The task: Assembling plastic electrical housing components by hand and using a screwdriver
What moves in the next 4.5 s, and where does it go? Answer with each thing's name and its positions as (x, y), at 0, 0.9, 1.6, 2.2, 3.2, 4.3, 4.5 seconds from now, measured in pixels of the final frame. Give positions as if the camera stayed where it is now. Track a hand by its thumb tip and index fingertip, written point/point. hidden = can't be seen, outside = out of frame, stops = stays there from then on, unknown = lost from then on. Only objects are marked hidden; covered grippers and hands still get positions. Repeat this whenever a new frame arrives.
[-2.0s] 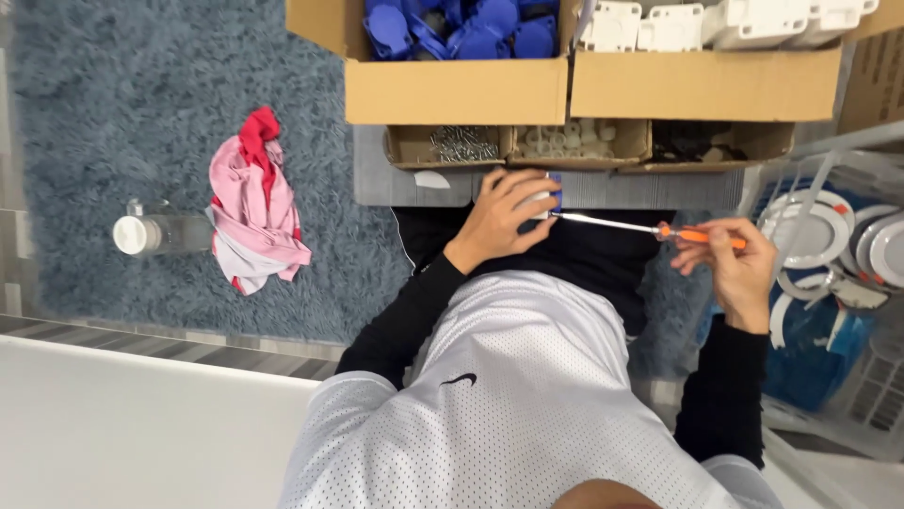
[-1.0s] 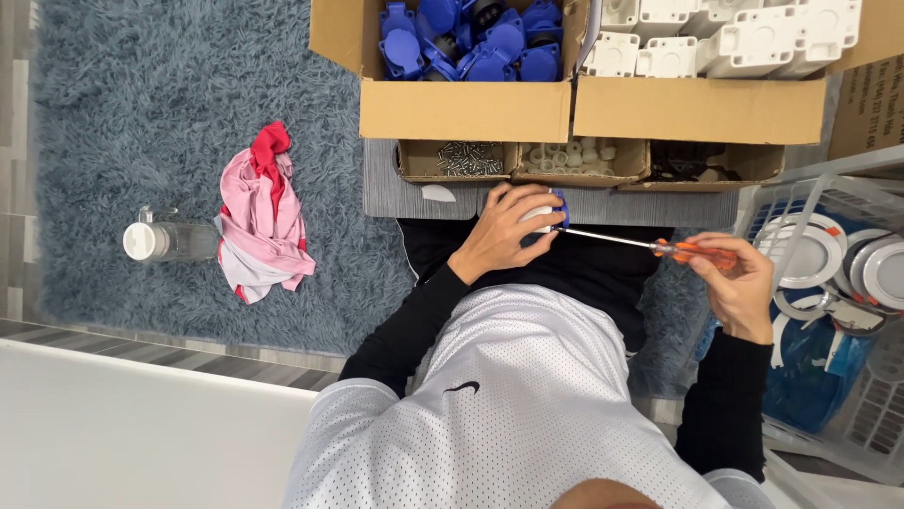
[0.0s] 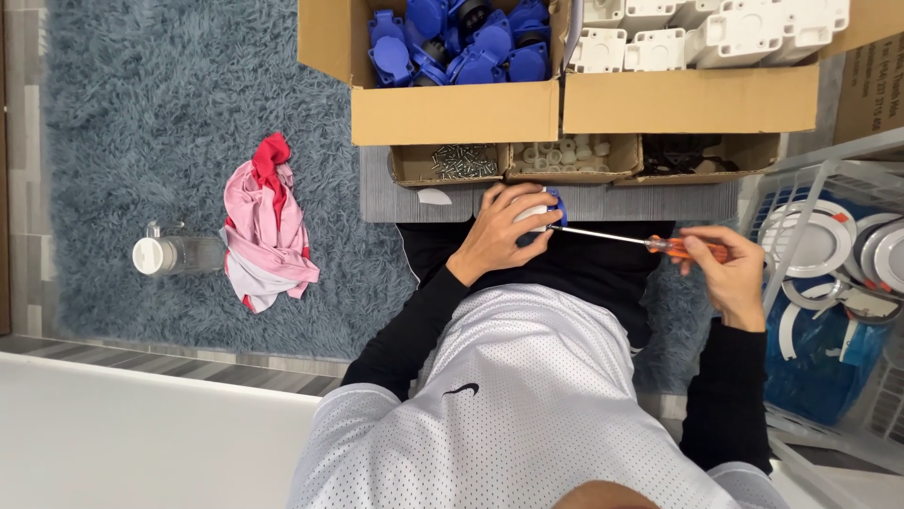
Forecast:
orange-handled screwdriver: (651, 243) (654, 238) (647, 240) (655, 242) (591, 279) (596, 289) (598, 291)
blue flip-lid socket: (558, 208) (557, 208) (553, 207) (552, 212) (534, 220) (541, 216) (546, 216)
left hand: (549, 233)/(560, 215) (546, 233)/(558, 217) (543, 231)/(555, 219) (547, 225)/(553, 220) (464, 173)/(465, 170) (547, 224)/(547, 223) (543, 241)/(563, 218)
right hand: (688, 242)/(685, 231) (689, 254)/(698, 237) (680, 251)/(682, 225) (691, 255)/(696, 245) (619, 282)/(616, 270) (580, 294)/(585, 275) (583, 289)/(588, 270)

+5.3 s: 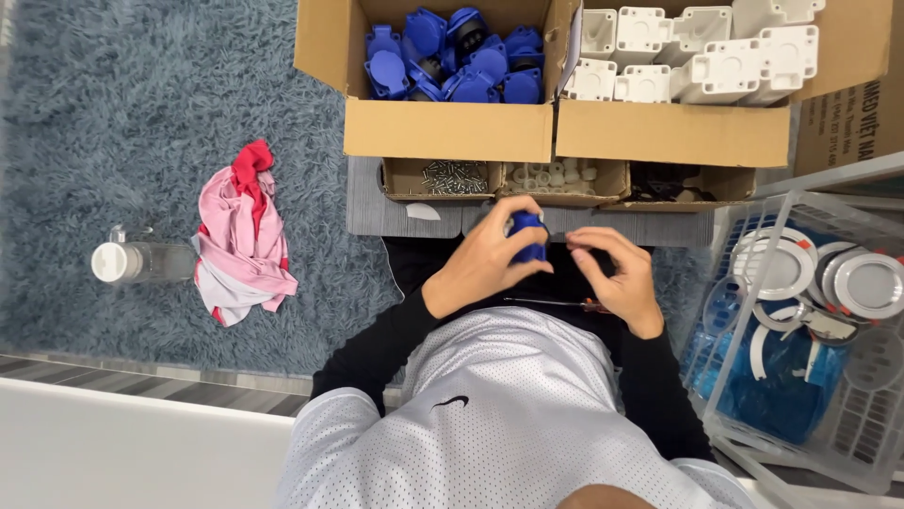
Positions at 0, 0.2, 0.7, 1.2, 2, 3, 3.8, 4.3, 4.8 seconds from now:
orange-handled screwdriver: (582, 304) (582, 304) (582, 304) (582, 304) (582, 304) (579, 305) (606, 282) (615, 251) (577, 228)
blue flip-lid socket: (528, 238) (539, 256) (553, 272) (558, 276) (504, 236) (482, 232) (472, 222) (470, 212) (474, 208)
left hand: (548, 265)/(544, 240) (564, 288)/(553, 262) (574, 306)/(564, 277) (573, 309)/(566, 280) (526, 275)/(502, 234) (461, 235)/(490, 219) (438, 207)/(482, 208) (449, 205)/(482, 197) (458, 203)/(485, 193)
right hand: (573, 250)/(570, 240) (583, 243)/(577, 225) (574, 256)/(577, 241) (577, 260)/(574, 253) (711, 216)/(714, 197) (549, 311)/(550, 308) (595, 289)/(575, 270) (606, 250)/(590, 232) (571, 225)/(552, 217)

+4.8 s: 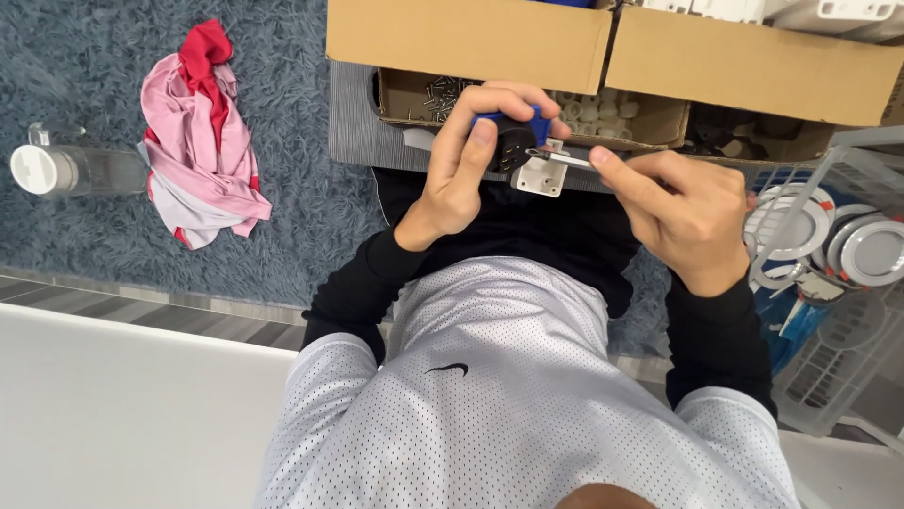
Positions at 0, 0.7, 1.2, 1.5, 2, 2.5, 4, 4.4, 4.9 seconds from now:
orange-handled screwdriver: (643, 175) (661, 182) (639, 194) (659, 184) (619, 216) (615, 194) (623, 181) (628, 174) (623, 163)
blue flip-lid socket: (514, 137) (509, 146) (509, 148) (510, 144) (509, 158) (498, 128) (501, 114) (505, 110) (508, 105)
left hand: (490, 128)/(527, 115) (504, 115)/(534, 129) (519, 124)/(546, 135) (519, 113)/(544, 127) (526, 146)/(545, 158) (513, 109)/(531, 115) (498, 73)/(529, 91) (506, 72)/(535, 90) (510, 72)/(530, 76)
right hand: (615, 165)/(598, 153) (617, 158)/(583, 152) (582, 180)/(572, 166) (602, 165)/(603, 147) (563, 195)/(556, 223) (578, 179)/(572, 163) (574, 161)/(564, 148) (579, 153)/(572, 141) (576, 141)/(578, 123)

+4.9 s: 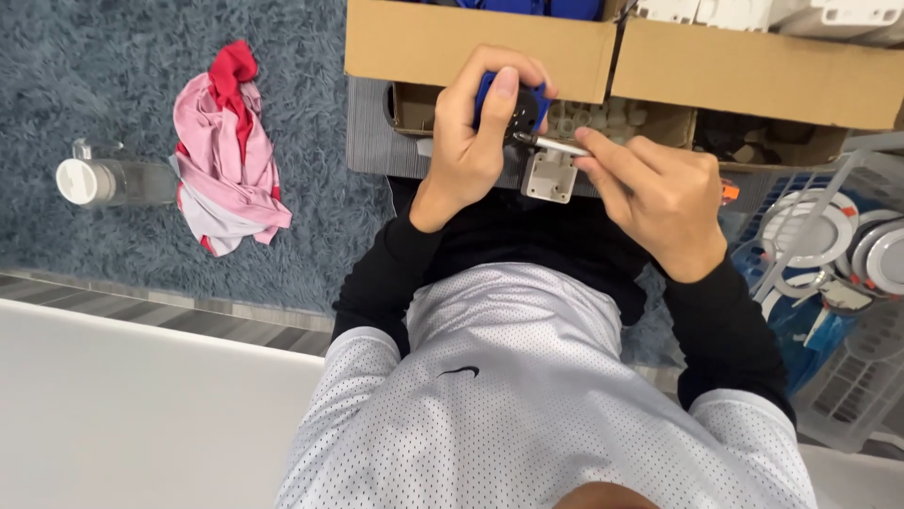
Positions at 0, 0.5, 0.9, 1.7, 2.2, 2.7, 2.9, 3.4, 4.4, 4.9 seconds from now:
orange-handled screwdriver: (629, 164) (665, 177) (690, 215) (566, 261) (626, 285) stops
blue flip-lid socket: (514, 110) (518, 113) (506, 134) (517, 142) (532, 183) (563, 205) (573, 197) (588, 207) (588, 214) (595, 221)
left hand: (515, 79)/(535, 82) (522, 78)/(538, 87) (508, 110)/(531, 109) (563, 167)/(550, 114) (551, 208)/(552, 162) (587, 224)/(562, 184) (571, 186)/(588, 165) (589, 187)/(605, 166) (558, 171)/(589, 193) (571, 187)/(601, 195)
right hand: (584, 146)/(584, 128) (586, 147)/(578, 121) (575, 182)/(564, 160) (545, 246)/(541, 241) (595, 244)/(586, 231) (538, 240)/(588, 175) (551, 209)/(600, 172) (558, 222)/(604, 172) (667, 213)/(608, 191) (676, 211)/(617, 205)

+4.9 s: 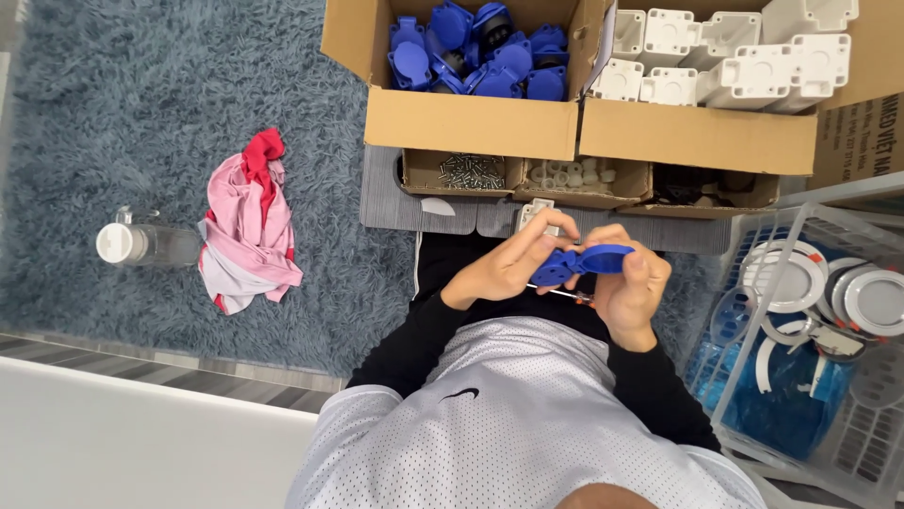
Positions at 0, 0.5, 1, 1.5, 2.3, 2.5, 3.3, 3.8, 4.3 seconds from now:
blue flip-lid socket: (571, 264) (569, 269) (566, 269) (564, 269) (562, 271) (576, 270) (565, 249) (580, 241) (587, 248)
left hand: (545, 234)/(572, 241) (544, 240)/(578, 243) (548, 246)/(579, 244) (557, 250)/(582, 234) (544, 238)/(582, 237) (556, 251)/(597, 243) (571, 284)/(576, 211) (575, 271)/(574, 208) (582, 266)/(599, 232)
right hand: (639, 254)/(591, 253) (635, 260)/(587, 253) (628, 280)/(582, 253) (550, 309)/(576, 250) (596, 304)/(583, 254) (650, 239)/(611, 250) (576, 282)/(595, 226) (617, 245)/(610, 219) (588, 278)/(579, 214)

